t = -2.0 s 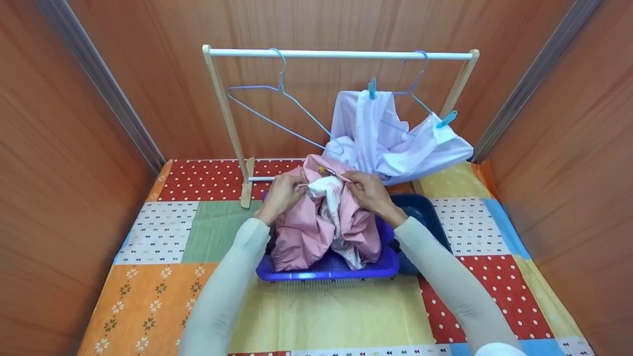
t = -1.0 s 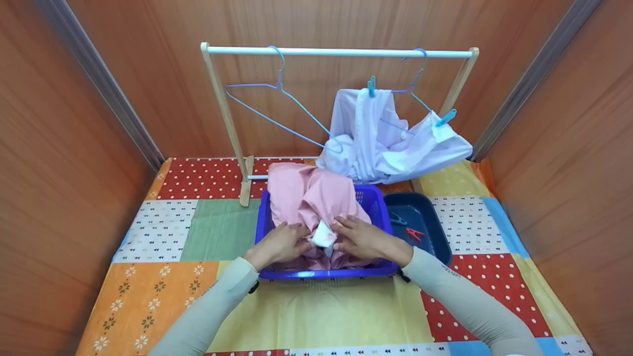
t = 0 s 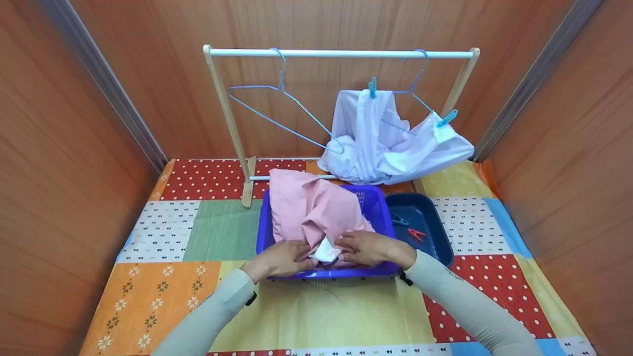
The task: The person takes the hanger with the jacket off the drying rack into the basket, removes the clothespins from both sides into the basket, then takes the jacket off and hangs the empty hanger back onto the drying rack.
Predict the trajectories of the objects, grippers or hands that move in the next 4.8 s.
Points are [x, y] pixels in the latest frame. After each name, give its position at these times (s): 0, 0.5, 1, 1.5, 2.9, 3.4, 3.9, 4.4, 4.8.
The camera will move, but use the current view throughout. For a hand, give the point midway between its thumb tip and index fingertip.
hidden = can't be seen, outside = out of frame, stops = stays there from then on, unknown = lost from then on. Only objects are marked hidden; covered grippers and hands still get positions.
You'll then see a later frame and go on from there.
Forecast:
pink garment with floral lining: [318, 218] [319, 221] [321, 221] [322, 222] [324, 229] [321, 225] [322, 226] stops
left hand: [309, 255] [294, 201] [295, 179] [294, 183] [314, 224] [316, 247] [315, 255] [312, 239] [303, 205]
right hand: [333, 251] [333, 202] [318, 179] [315, 183] [322, 216] [323, 246] [322, 256] [325, 239] [327, 204]

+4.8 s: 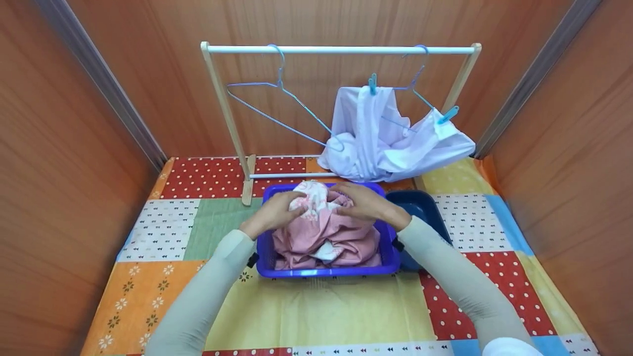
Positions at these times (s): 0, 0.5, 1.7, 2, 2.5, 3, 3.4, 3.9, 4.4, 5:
left hand: [303, 203] [296, 186] [310, 217] [308, 237] [305, 248] [309, 237] [301, 223] [269, 228] [256, 238] [257, 239]
right hand: [327, 202] [320, 188] [322, 214] [325, 226] [332, 250] [321, 229] [323, 217] [339, 201] [359, 190] [385, 181]

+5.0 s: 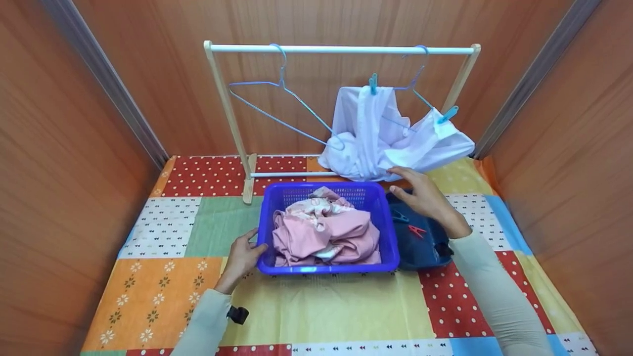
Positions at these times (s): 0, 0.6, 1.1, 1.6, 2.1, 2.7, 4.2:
blue wire hanger: [412, 88] [412, 88] [412, 88] [412, 89] [412, 89] [409, 90] [414, 73]
teal clothespin: [374, 84] [374, 84] [374, 84] [374, 84] [374, 84] [372, 84] [373, 64]
right hand: [385, 180] [413, 159] [439, 143] [450, 130] [443, 126] [435, 133] [444, 119]

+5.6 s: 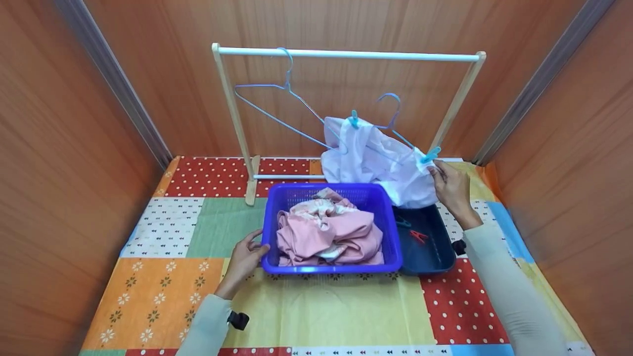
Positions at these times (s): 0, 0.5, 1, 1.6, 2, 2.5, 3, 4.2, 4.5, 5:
white jacket: [379, 163] [375, 165] [376, 167] [374, 170] [368, 170] [355, 166] [349, 164] [334, 164] [331, 164] [329, 162]
blue wire hanger: [392, 130] [380, 141] [373, 152] [357, 162] [349, 161] [332, 162] [328, 160] [312, 163] [308, 165] [305, 162]
teal clothespin: [430, 155] [422, 166] [416, 173] [403, 178] [397, 175] [384, 172] [380, 169] [368, 168] stops
teal clothespin: [354, 120] [347, 135] [343, 146] [329, 159] [320, 158] [302, 161] [295, 159] [277, 163] [272, 165] [270, 162]
right hand: [425, 165] [417, 173] [412, 181] [402, 186] [397, 182] [384, 179] [381, 175] [370, 173] stops

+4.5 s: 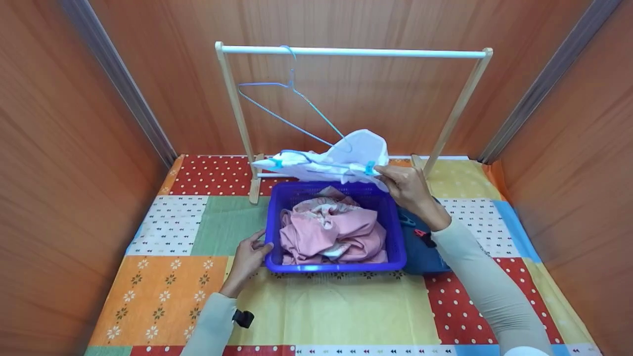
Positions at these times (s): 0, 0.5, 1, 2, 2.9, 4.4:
white jacket: [335, 162] [333, 161] [329, 159] [326, 163] [325, 185] [326, 191]
blue wire hanger: [312, 163] [309, 161] [315, 152] [332, 145] [330, 178] [334, 195]
teal clothespin: [370, 167] [370, 166] [375, 159] [386, 161] [377, 187] [375, 203]
teal clothespin: [276, 163] [274, 161] [273, 151] [280, 146] [285, 187] [292, 202]
left hand: [265, 236] [264, 236] [264, 237] [265, 237] [265, 238] [252, 220]
right hand: [372, 173] [372, 171] [375, 166] [382, 173] [377, 200] [376, 215]

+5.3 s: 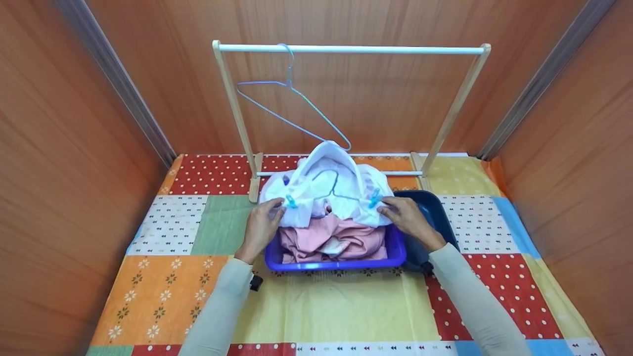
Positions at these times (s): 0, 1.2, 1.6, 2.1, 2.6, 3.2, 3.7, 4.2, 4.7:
teal clothespin: [374, 200] [374, 202] [374, 199] [394, 190] [414, 193] [424, 202] [420, 219] [412, 226] [412, 226]
right hand: [373, 208] [372, 199] [374, 196] [388, 189] [406, 191] [415, 199] [415, 211] [418, 212] [416, 200]

